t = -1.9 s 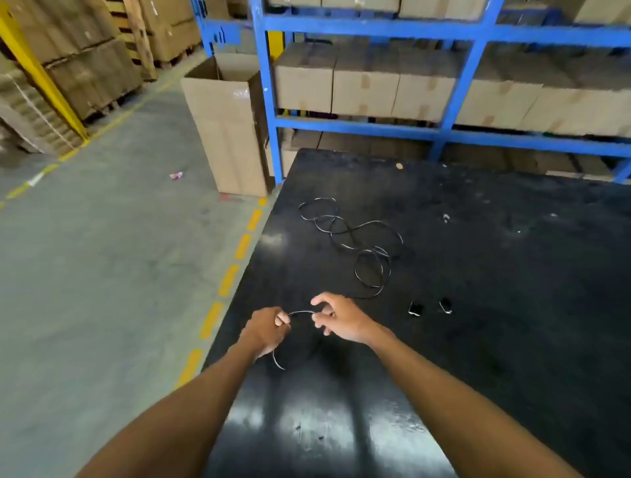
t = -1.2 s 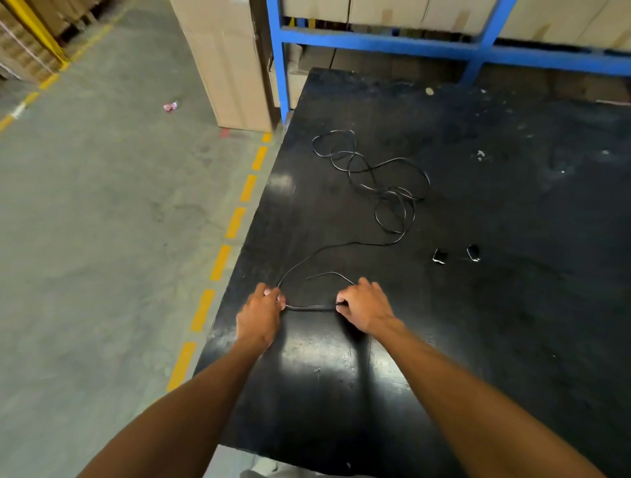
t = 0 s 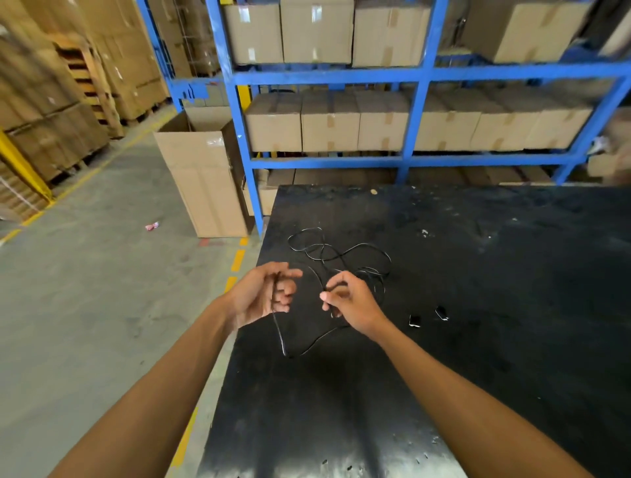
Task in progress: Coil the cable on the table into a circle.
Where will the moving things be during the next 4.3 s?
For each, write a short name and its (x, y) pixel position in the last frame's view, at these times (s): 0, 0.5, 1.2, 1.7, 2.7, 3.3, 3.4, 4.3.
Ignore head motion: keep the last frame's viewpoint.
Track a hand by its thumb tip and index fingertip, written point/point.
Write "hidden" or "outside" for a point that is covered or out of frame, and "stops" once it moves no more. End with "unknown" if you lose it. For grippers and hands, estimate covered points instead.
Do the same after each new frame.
black cable: (323, 271) (326, 272) (320, 267) (338, 272) (317, 278) (306, 261) (302, 262) (297, 263)
left hand: (290, 268)/(303, 277) (261, 251)/(269, 243) (251, 254)/(253, 265) (247, 249)/(262, 257) (240, 244)/(242, 266) (221, 241)/(234, 233) (216, 233)/(222, 229) (227, 230)/(252, 230)
right hand: (324, 295)/(328, 291) (284, 323)/(277, 327) (307, 278)/(311, 292) (276, 233)/(270, 244) (285, 229)/(291, 249) (251, 268)/(255, 291) (254, 290)/(261, 315) (257, 257)/(253, 278)

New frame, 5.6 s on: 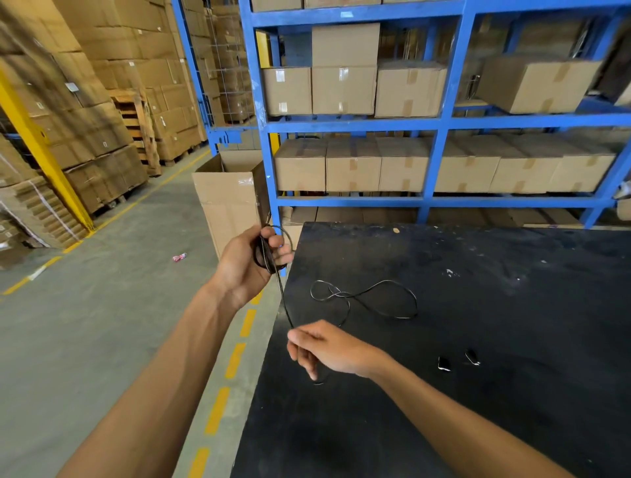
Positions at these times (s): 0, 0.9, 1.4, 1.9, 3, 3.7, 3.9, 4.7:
black cable: (296, 286) (272, 251) (288, 290) (257, 250) (252, 221) (256, 247) (241, 215) (260, 239)
left hand: (261, 226)/(266, 235) (259, 214)/(268, 217) (282, 254)/(280, 275) (245, 219)/(256, 221) (236, 187)/(245, 193) (245, 225)/(269, 235) (227, 191)/(240, 193) (252, 216)/(275, 225)
right hand: (291, 331)/(298, 358) (285, 292)/(286, 317) (323, 252)/(327, 271) (279, 285)/(278, 304) (293, 285)/(297, 306) (275, 242)/(273, 255) (273, 280)/(275, 300) (271, 262)/(267, 284)

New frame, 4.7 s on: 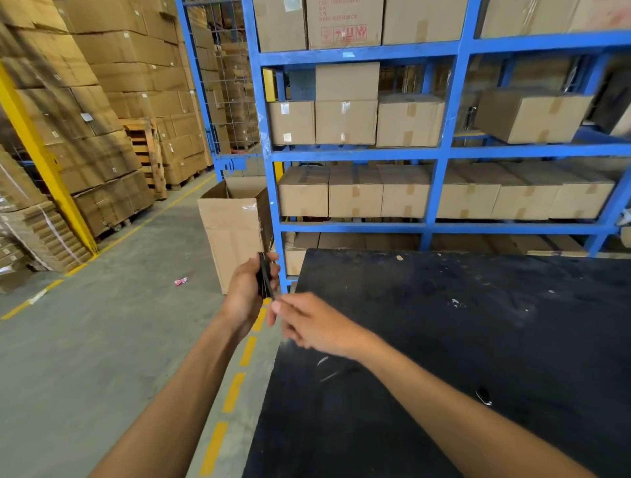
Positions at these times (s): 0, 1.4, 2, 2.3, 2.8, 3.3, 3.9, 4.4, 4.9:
black cable: (264, 277) (274, 300) (289, 257) (293, 245) (321, 296) (302, 261) (328, 289) (327, 280) (341, 277)
left hand: (256, 253)/(280, 262) (275, 272)/(270, 291) (283, 236)/(303, 253) (286, 222)/(311, 220) (320, 268)/(316, 296) (296, 233)/(310, 244) (320, 256)/(307, 281) (313, 248)/(303, 275) (327, 228)/(325, 277)
right hand: (275, 302)/(271, 325) (341, 293)/(349, 317) (306, 313)/(308, 333) (303, 326)/(308, 349) (371, 239)/(356, 257) (317, 310)/(315, 332) (350, 262)/(355, 280) (337, 273)/(337, 253) (350, 270)/(354, 250)

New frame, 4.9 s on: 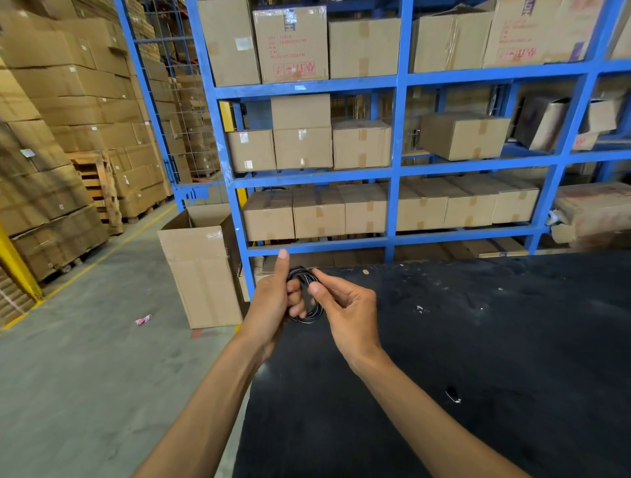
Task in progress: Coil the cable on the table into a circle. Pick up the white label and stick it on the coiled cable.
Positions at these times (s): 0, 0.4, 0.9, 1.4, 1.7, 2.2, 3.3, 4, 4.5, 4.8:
black cable: (305, 295) (324, 294) (337, 303) (380, 320) (399, 339) (407, 352) (401, 354) (412, 334) (414, 332) (415, 328)
black tie with white label: (426, 406) (426, 406) (426, 406) (426, 406) (426, 406) (426, 406) (411, 364) (412, 327) (419, 325) (422, 319)
left hand: (288, 250)/(289, 296) (319, 270)/(322, 310) (330, 284)/(333, 271) (375, 301)/(375, 287) (394, 319)/(397, 312) (402, 333)/(404, 328) (394, 334)/(397, 332) (407, 311)/(412, 306) (408, 311)/(410, 305) (408, 305)/(410, 301)
right hand: (313, 287)/(315, 268) (334, 282)/(336, 263) (345, 287)/(343, 273) (386, 304)/(383, 295) (406, 330)/(404, 321) (451, 396)/(440, 387) (411, 362)/(407, 357) (413, 324)/(414, 312) (424, 312)/(423, 308) (434, 310)/(436, 309)

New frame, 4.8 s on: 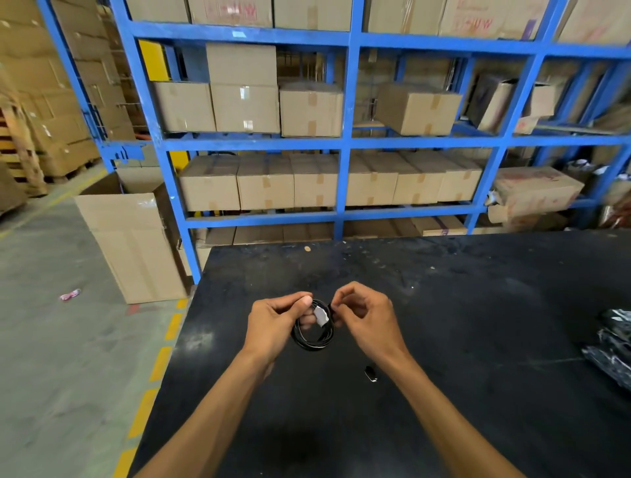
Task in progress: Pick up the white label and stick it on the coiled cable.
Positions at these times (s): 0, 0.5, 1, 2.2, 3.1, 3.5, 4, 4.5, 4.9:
black cable: (313, 325) (316, 332) (312, 338) (313, 334) (334, 322) (341, 329) (341, 332) (349, 330) (355, 347)
black tie with white label: (321, 315) (322, 314) (320, 327) (321, 320) (325, 308) (328, 317) (327, 321) (334, 325) (344, 347)
left hand: (309, 300)/(312, 295) (314, 301)/(319, 299) (310, 312)/(312, 304) (307, 308)/(313, 304) (327, 329)/(327, 320) (333, 329)/(335, 318) (332, 327)/(335, 325) (334, 318)/(342, 334) (345, 336)/(348, 338)
right hand: (336, 305)/(334, 306) (319, 319)/(320, 307) (317, 322)/(322, 324) (327, 307)/(334, 312) (342, 314)/(340, 305) (345, 316)/(340, 312) (350, 327)/(349, 322) (357, 323)/(353, 318) (363, 335)/(357, 329)

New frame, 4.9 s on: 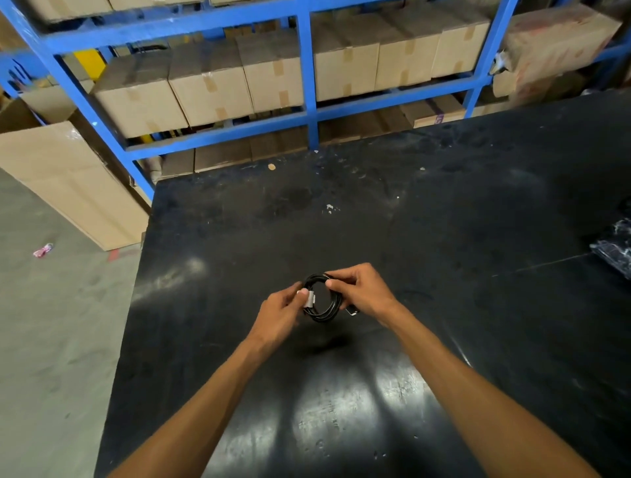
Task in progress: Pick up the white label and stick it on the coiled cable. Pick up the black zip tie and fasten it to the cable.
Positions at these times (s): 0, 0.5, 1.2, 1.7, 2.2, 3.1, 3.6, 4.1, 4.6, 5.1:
black cable: (321, 298) (313, 298) (308, 301) (277, 284) (246, 304) (242, 324) (235, 321) (206, 325) (205, 316) (219, 306)
black tie with white label: (309, 298) (305, 309) (300, 316) (267, 304) (228, 327) (233, 348) (225, 347) (200, 354) (201, 350) (207, 335)
black tie with white label: (352, 309) (351, 307) (341, 297) (325, 260) (313, 247) (329, 278) (302, 295) (278, 261) (282, 259) (278, 234)
left hand: (305, 289)/(313, 287) (305, 293)/(307, 298) (299, 291)/(303, 299) (266, 271)/(271, 279) (235, 292)/(239, 300) (235, 318)/(239, 319) (223, 316)/(227, 317) (186, 299)/(191, 326) (172, 277)/(186, 323) (190, 268)/(194, 307)
right hand: (330, 282)/(323, 274) (355, 298)/(356, 287) (340, 299)/(342, 295) (306, 269)/(328, 280) (264, 258)/(316, 270) (315, 301)/(322, 321) (286, 302)/(283, 279) (281, 290)/(251, 260) (289, 272)/(252, 248) (261, 222)/(258, 223)

